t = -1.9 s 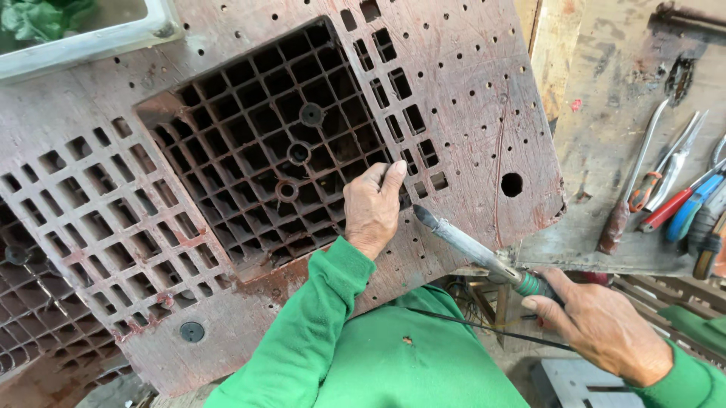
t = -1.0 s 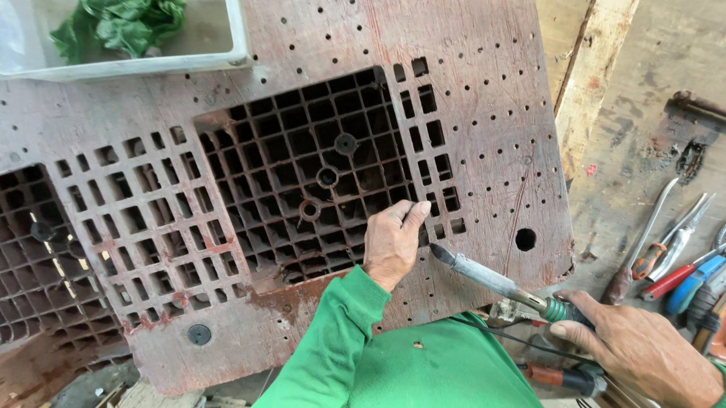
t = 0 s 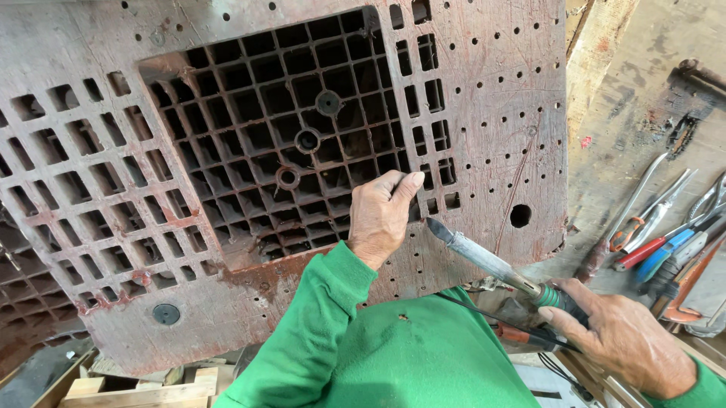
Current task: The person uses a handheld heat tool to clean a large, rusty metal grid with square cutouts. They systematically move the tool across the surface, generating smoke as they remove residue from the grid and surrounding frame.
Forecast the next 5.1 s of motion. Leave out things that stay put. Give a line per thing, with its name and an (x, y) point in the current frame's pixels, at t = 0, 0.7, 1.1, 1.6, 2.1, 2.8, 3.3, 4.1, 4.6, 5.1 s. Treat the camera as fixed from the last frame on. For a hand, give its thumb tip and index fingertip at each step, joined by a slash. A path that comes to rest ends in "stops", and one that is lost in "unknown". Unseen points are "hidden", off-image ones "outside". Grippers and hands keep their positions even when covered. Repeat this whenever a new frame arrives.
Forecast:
soldering iron with green handle: (520, 282) (525, 273) (526, 273) (524, 277) (518, 290) (517, 286) (503, 291) (429, 318) (431, 311) (469, 299)
left hand: (420, 175)/(408, 195) (418, 177)/(409, 190) (418, 177)/(411, 191) (420, 174)/(408, 191) (416, 173)/(403, 189) (418, 173)/(400, 197) (419, 175)/(397, 195) (449, 163)/(469, 108) (444, 159)/(465, 108) (441, 162)/(458, 109)
right hand: (546, 314)/(558, 289) (559, 302)/(578, 288) (560, 301)/(570, 281) (547, 306)/(563, 284) (535, 321)/(548, 310) (538, 318)/(560, 304) (525, 325)/(548, 313) (436, 351)/(433, 344) (432, 341)/(427, 353) (485, 346)/(484, 340)

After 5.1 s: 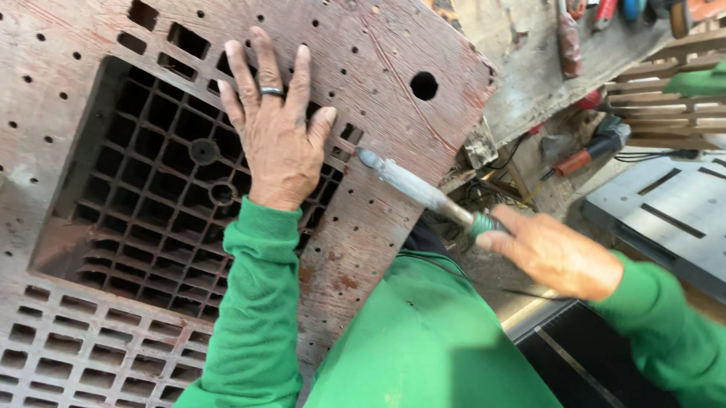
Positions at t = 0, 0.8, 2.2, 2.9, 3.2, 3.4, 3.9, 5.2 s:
soldering iron with green handle: (454, 212) (468, 184) (481, 185) (478, 173) (479, 167) (477, 170) (468, 178) (470, 169)
left hand: (335, 110)/(303, 50) (335, 111)/(306, 48) (319, 230)/(294, 208) (318, 233)/(293, 208) (318, 233)/(293, 209) (317, 235)/(292, 212) (313, 240)/(284, 218) (312, 240)/(286, 217)
right hand: (490, 247)/(491, 238) (506, 217)/(521, 200) (556, 224)/(504, 159) (566, 208)/(504, 147) (572, 196)/(507, 143) (558, 201)/(496, 143) (548, 203)/(480, 148) (561, 189)/(488, 140)

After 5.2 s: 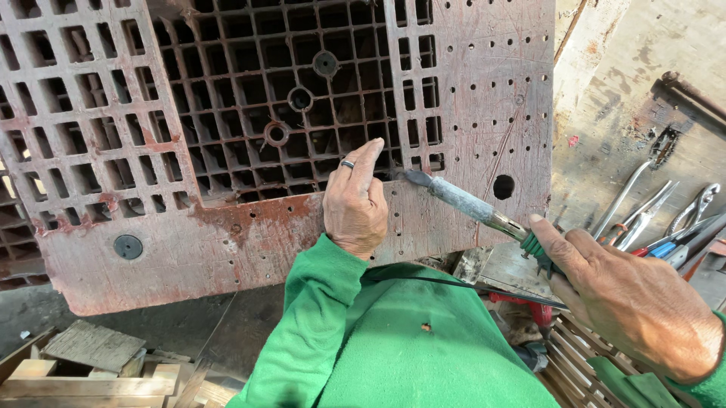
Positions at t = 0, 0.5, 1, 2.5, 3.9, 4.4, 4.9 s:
soldering iron with green handle: (510, 229) (525, 232) (524, 233) (469, 101) (522, 97) (486, 104) (458, 114)
left hand: (368, 176)/(378, 141) (369, 176)/(379, 140) (370, 175)/(381, 140) outside/(382, 10) outside outside outside
right hand: (563, 287)/(541, 218) (571, 292)/(556, 227) (564, 291)/(551, 226) (492, 125)/(491, 124) (545, 129)/(558, 133) (527, 128)/(553, 148) (483, 129)/(495, 152)

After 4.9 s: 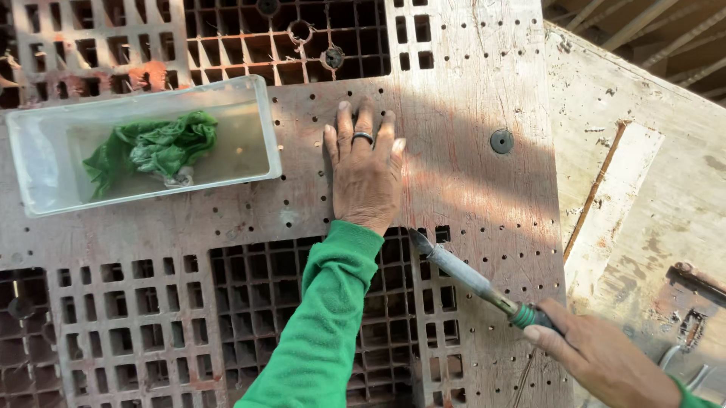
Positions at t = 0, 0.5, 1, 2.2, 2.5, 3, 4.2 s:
soldering iron with green handle: (503, 303) (521, 297) (513, 285) (525, 268) (531, 264) (516, 269) (490, 305)
left hand: (400, 141)/(390, 114) (403, 133)/(390, 105) (404, 116)/(392, 89) (401, 113)/(384, 77) (401, 112)/(383, 74) (404, 111)/(388, 78) (399, 112)/(383, 86)
right hand: (534, 330)/(541, 336) (541, 317)/(549, 325) (532, 303)/(545, 316) (547, 288)/(562, 290) (559, 284)/(577, 291) (538, 293)/(552, 300) (510, 344)/(508, 358)

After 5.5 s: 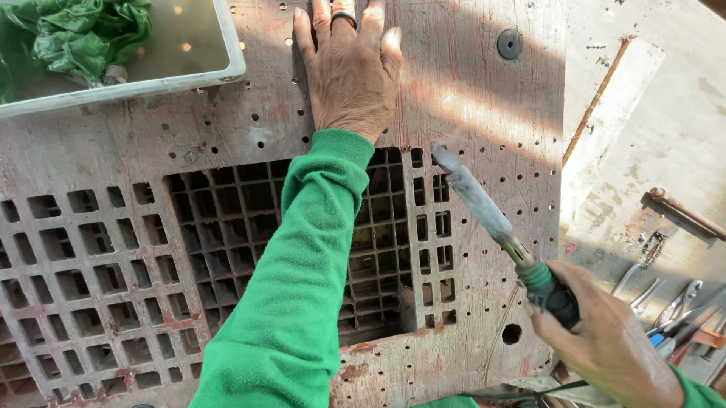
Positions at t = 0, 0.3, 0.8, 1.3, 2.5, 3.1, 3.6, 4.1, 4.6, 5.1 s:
soldering iron with green handle: (520, 254) (513, 233) (523, 209) (534, 180) (517, 233) (486, 243) (469, 251) (463, 265) (458, 251) (470, 252)
left hand: (395, 32)/outside (391, 29)/outside (388, 32)/(371, 1) (388, 25)/(370, 1) (391, 33)/(375, 0) (391, 34)/(373, 1) (397, 35)/outside (403, 37)/outside (401, 35)/outside (400, 35)/outside
right hand: (534, 315)/(544, 267) (539, 299)/(546, 230) (562, 269)/(555, 202) (582, 228)/(554, 163) (561, 295)/(547, 229) (515, 313)/(518, 249) (482, 321)/(504, 257) (472, 334)/(491, 264) (461, 321)/(489, 251) (470, 320)/(500, 252)

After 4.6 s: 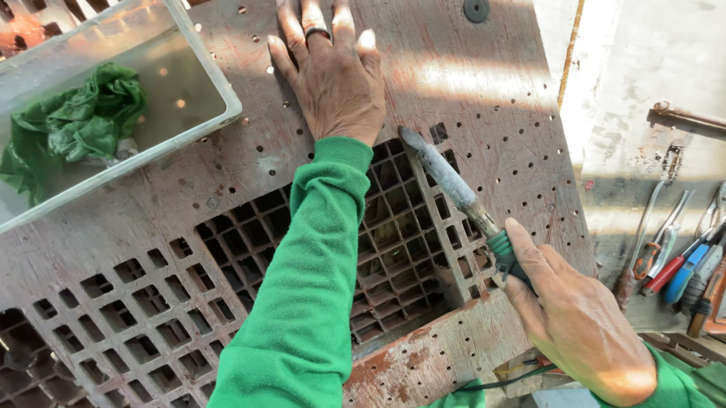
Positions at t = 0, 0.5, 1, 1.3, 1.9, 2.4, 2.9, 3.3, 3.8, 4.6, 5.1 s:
soldering iron with green handle: (485, 224) (497, 221) (483, 226) (499, 222) (483, 229) (450, 247) (450, 243) (451, 241) (453, 243) (497, 241) (467, 232)
left hand: (369, 40)/(341, 1) (369, 40)/(335, 0) (368, 39)/(339, 1) (367, 37)/(337, 2) (364, 35)/outside (367, 42)/(339, 3) (362, 45)/(340, 5) (364, 43)/(339, 7) (361, 39)/(336, 6) (359, 32)/outside (358, 30)/outside
right hand: (508, 289)/(515, 215) (516, 285)/(527, 213) (503, 288)/(511, 215) (514, 287)/(525, 214) (507, 293)/(511, 223) (503, 281)/(453, 279) (502, 272)/(440, 259) (500, 272)/(438, 259) (501, 272)/(436, 258) (509, 308)/(522, 246) (484, 297)/(488, 226)

